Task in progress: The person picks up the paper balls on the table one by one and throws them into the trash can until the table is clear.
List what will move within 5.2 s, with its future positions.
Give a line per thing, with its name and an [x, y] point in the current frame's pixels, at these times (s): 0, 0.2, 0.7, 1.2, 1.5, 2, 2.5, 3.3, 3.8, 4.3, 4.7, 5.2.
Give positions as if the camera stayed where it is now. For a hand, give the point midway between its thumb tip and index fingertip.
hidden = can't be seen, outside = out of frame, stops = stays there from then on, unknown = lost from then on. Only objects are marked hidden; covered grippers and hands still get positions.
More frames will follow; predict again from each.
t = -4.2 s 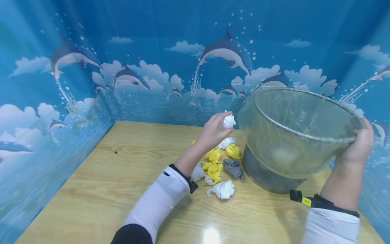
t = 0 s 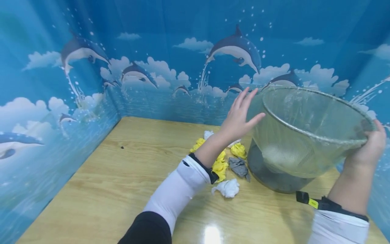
yellow crumpled paper ball: [200, 142] [200, 142] [200, 142] [200, 142] [200, 142] [200, 142] [203, 144] [203, 145] [200, 143] [197, 141] [199, 135] [210, 119]
left hand: [260, 100] [247, 101] [218, 110] [207, 126] [199, 132] [196, 144] [201, 151] [199, 153] [196, 147] [197, 140] [201, 133] [212, 117]

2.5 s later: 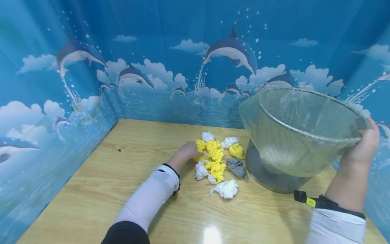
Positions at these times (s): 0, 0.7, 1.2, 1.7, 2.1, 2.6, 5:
yellow crumpled paper ball: [200, 145] [201, 146] [198, 145] [195, 142] [197, 136] [207, 120] [292, 102]
small yellow crumpled paper ball: [200, 159] [196, 158] [194, 157] [194, 149] [190, 147] stops
left hand: [199, 152] [197, 154] [194, 148] [195, 141] [199, 134] [209, 118] [297, 96]

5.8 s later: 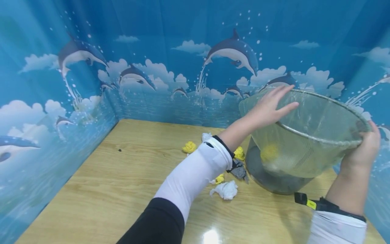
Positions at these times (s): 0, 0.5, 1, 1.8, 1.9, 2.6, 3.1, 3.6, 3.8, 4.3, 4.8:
left hand: [295, 93] [280, 92] [249, 95] [207, 120] [204, 124] unknown

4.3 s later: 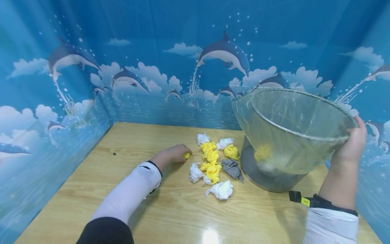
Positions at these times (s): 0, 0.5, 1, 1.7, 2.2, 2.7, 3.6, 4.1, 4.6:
small yellow crumpled paper ball: [186, 155] [187, 154] [189, 145] [199, 124] [219, 108] [248, 95] [278, 94] hidden hidden
left hand: [189, 158] [188, 156] [192, 146] [204, 124] [225, 105] [255, 90] [285, 91] [284, 86] [277, 86]

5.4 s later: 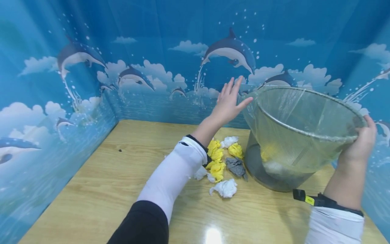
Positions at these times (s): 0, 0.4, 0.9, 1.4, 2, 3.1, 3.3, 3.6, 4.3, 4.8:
elongated white crumpled paper ball: [202, 174] [202, 174] [202, 174] [202, 174] [203, 169] [204, 173] [205, 173] [204, 172] [207, 160] [210, 143]

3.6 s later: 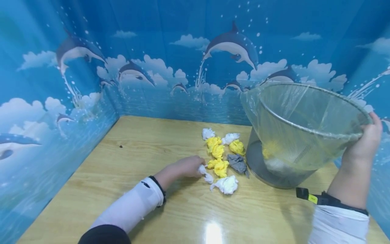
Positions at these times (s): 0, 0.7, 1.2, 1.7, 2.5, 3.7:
elongated white crumpled paper ball: [204, 171] [207, 160] [210, 143] [218, 132] [247, 101] [295, 88]
left hand: [202, 171] [206, 158] [209, 141] [218, 130] [246, 96] [290, 86]

